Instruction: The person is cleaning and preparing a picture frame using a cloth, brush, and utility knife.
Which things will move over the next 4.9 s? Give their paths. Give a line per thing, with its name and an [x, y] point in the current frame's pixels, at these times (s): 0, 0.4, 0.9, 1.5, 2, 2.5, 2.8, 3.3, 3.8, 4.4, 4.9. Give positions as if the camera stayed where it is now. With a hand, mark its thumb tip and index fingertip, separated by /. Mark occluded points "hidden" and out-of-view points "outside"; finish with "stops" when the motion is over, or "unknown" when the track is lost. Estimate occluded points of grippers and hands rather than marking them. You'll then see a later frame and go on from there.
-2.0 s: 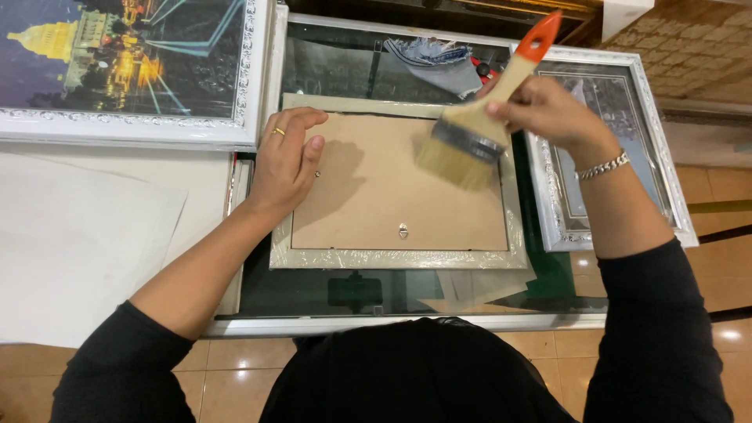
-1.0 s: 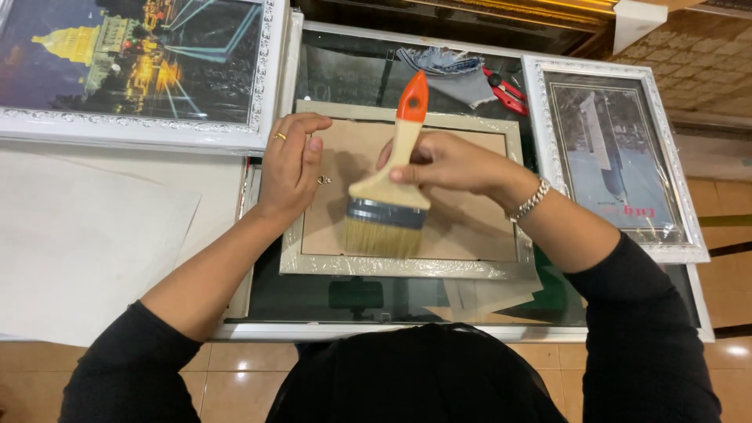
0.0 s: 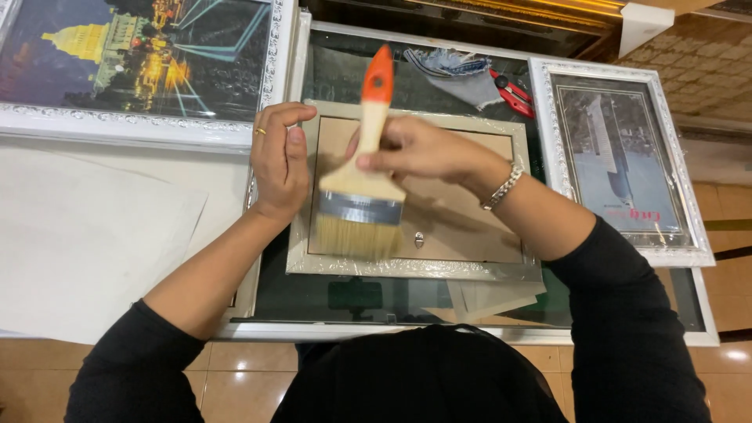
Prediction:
wide paintbrush with orange-tipped handle: [365, 176] [393, 57] [380, 51] [538, 121] [372, 137] [587, 162] [408, 173] [558, 188] [367, 209] [595, 166] [569, 82]
left hand: [293, 129]/[315, 114] [298, 129]/[312, 115] [301, 130]/[315, 117] [309, 132]/[322, 118] [300, 130]/[322, 118] [308, 132]/[328, 122] [303, 130]/[325, 120] [313, 131]/[326, 121] [308, 129]/[322, 120] [315, 128]/[329, 123] [311, 127]/[332, 123]
right hand: [362, 162]/[354, 150] [386, 48]/[394, 30] [373, 51]/[385, 33] [542, 112]/[550, 108] [366, 132]/[375, 118] [589, 158]/[596, 149] [403, 166]/[409, 153] [557, 185]/[562, 172] [367, 215]/[369, 193] [604, 165]/[613, 147] [575, 82]/[589, 61]

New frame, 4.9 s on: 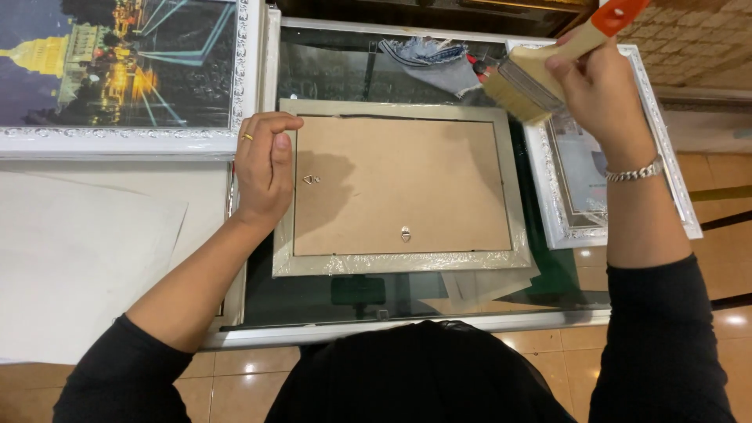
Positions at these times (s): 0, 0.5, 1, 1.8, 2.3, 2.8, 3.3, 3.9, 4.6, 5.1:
wide paintbrush with orange-tipped handle: [544, 67] [474, 82] [391, 133] [363, 85] [352, 48] [411, 73] [471, 109] [512, 109] [537, 71] [433, 115]
left hand: [279, 134]/[302, 128] [281, 134]/[296, 126] [283, 136]/[296, 126] [261, 136]/[280, 119] [252, 136]/[273, 115] [278, 133]/[277, 117] [284, 138]/[279, 131] [282, 141]/[281, 127] stops
right hand: [550, 66]/[562, 44] [476, 71]/[482, 57] [391, 120]/[390, 113] [362, 76]/[363, 61] [345, 36]/[355, 17] [419, 58]/[424, 43] [477, 95]/[478, 88] [523, 92]/[521, 87] [547, 53]/[555, 47] [443, 98]/[442, 93]

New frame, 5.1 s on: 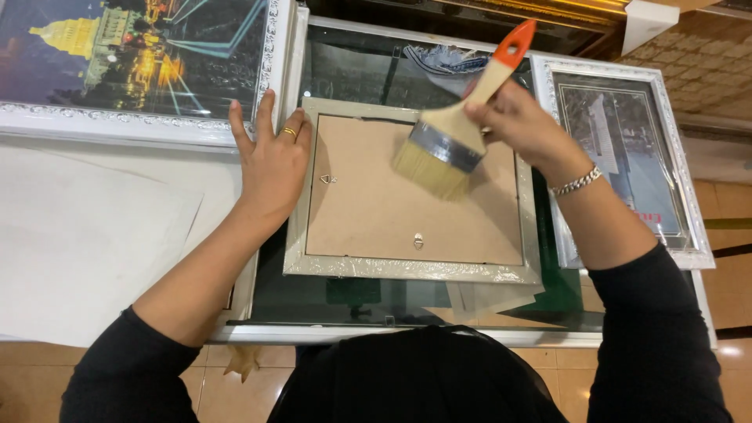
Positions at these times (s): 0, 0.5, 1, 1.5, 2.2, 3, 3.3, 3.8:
wide paintbrush with orange-tipped handle: [458, 123] [381, 165] [353, 191] [356, 156] [442, 190] [541, 127] [504, 55] [372, 63]
right hand: [470, 107]/[468, 102] [382, 144]/[377, 141] [352, 170]/[349, 159] [361, 129]/[361, 112] [451, 174]/[442, 166] [556, 111]/[555, 104] [500, 44]/[512, 13] [349, 68]/[345, 47]

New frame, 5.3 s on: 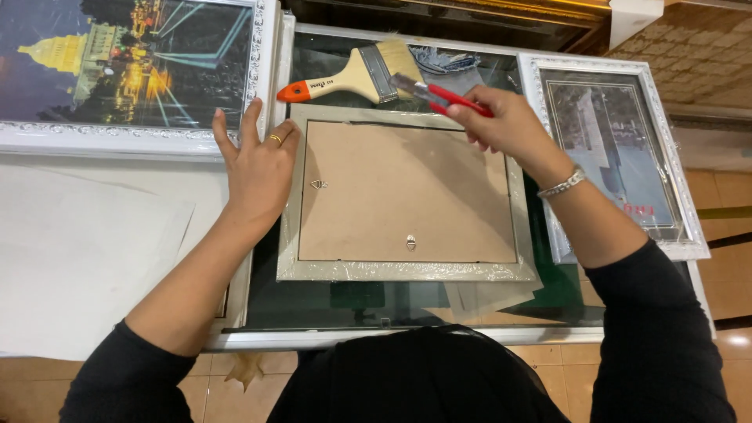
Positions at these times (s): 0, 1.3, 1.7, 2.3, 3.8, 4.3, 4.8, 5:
red utility knife: [447, 99] [397, 120] [498, 127] [551, 145] [535, 234] [532, 214] [530, 212] [536, 238]
left hand: [284, 139]/[296, 129] [285, 141]/[296, 131] [287, 143]/[294, 130] [291, 147]/[292, 133] [291, 144]/[293, 137] [298, 144]/[296, 132] [304, 141]/[299, 133] [303, 140]/[299, 131]
right hand: [454, 112]/[456, 114] [405, 131]/[407, 113] [511, 137]/[515, 120] [568, 153]/[577, 116] [547, 262]/[558, 234] [544, 239]/[554, 216] [541, 238]/[550, 214] [550, 263]/[560, 236]

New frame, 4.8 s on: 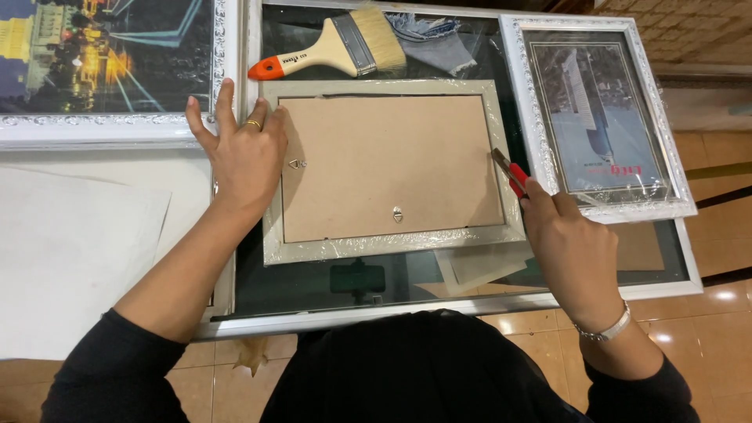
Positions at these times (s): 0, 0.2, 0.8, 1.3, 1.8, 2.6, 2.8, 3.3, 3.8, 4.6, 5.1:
red utility knife: [517, 179] [524, 204] [466, 226] [342, 221] [409, 220] [566, 205] [578, 200] [378, 134] [309, 122] [304, 206] [325, 275]
left hand: [281, 120]/[276, 111] [281, 118]/[275, 109] [281, 122]/[278, 110] [280, 123]/[278, 111] [282, 123]/[279, 109] [282, 122]/[280, 107] [281, 124]/[279, 109] [268, 122]/[267, 126] [266, 124]/[263, 117] [261, 118]/[261, 122] [263, 115]/[264, 125]
right hand: [530, 204]/[538, 179] [539, 228]/[549, 201] [497, 244]/[490, 213] [369, 228]/[354, 212] [439, 228]/[422, 209] [594, 209]/[575, 199] [610, 201]/[587, 192] [412, 136]/[388, 105] [337, 140]/[320, 111] [324, 237]/[305, 219] [352, 312]/[327, 282]

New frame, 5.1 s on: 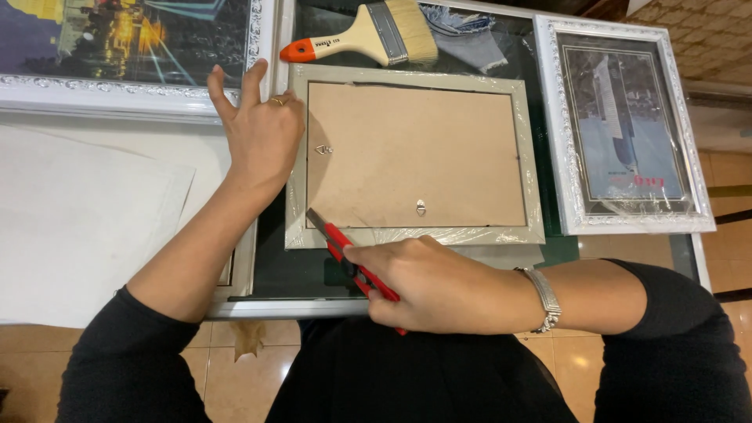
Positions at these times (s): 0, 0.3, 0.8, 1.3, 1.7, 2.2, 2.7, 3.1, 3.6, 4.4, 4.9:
red utility knife: [353, 262] [368, 258] [545, 100] [507, 34] [471, 34] [519, 21] [491, 66] [475, 87] [512, 44] [479, 34] [498, 43]
left hand: [289, 98]/[289, 108] [288, 97]/[287, 110] [292, 100]/[290, 109] [294, 101]/[291, 99] [293, 100]/[291, 98] [292, 102]/[291, 101] [293, 103]/[291, 97] [293, 102]/[291, 98] [294, 103]/[290, 101] [293, 102]/[289, 100] [293, 110]/[293, 94]
right hand: [379, 301]/[353, 270] [406, 285]/[368, 258] [557, 127]/[541, 92] [516, 46]/[515, 47] [486, 38]/[475, 25] [518, 6]/outside [486, 72]/[489, 61] [480, 93]/[481, 79] [511, 45]/[504, 36] [487, 31]/[493, 12] [471, 91]/[470, 73]

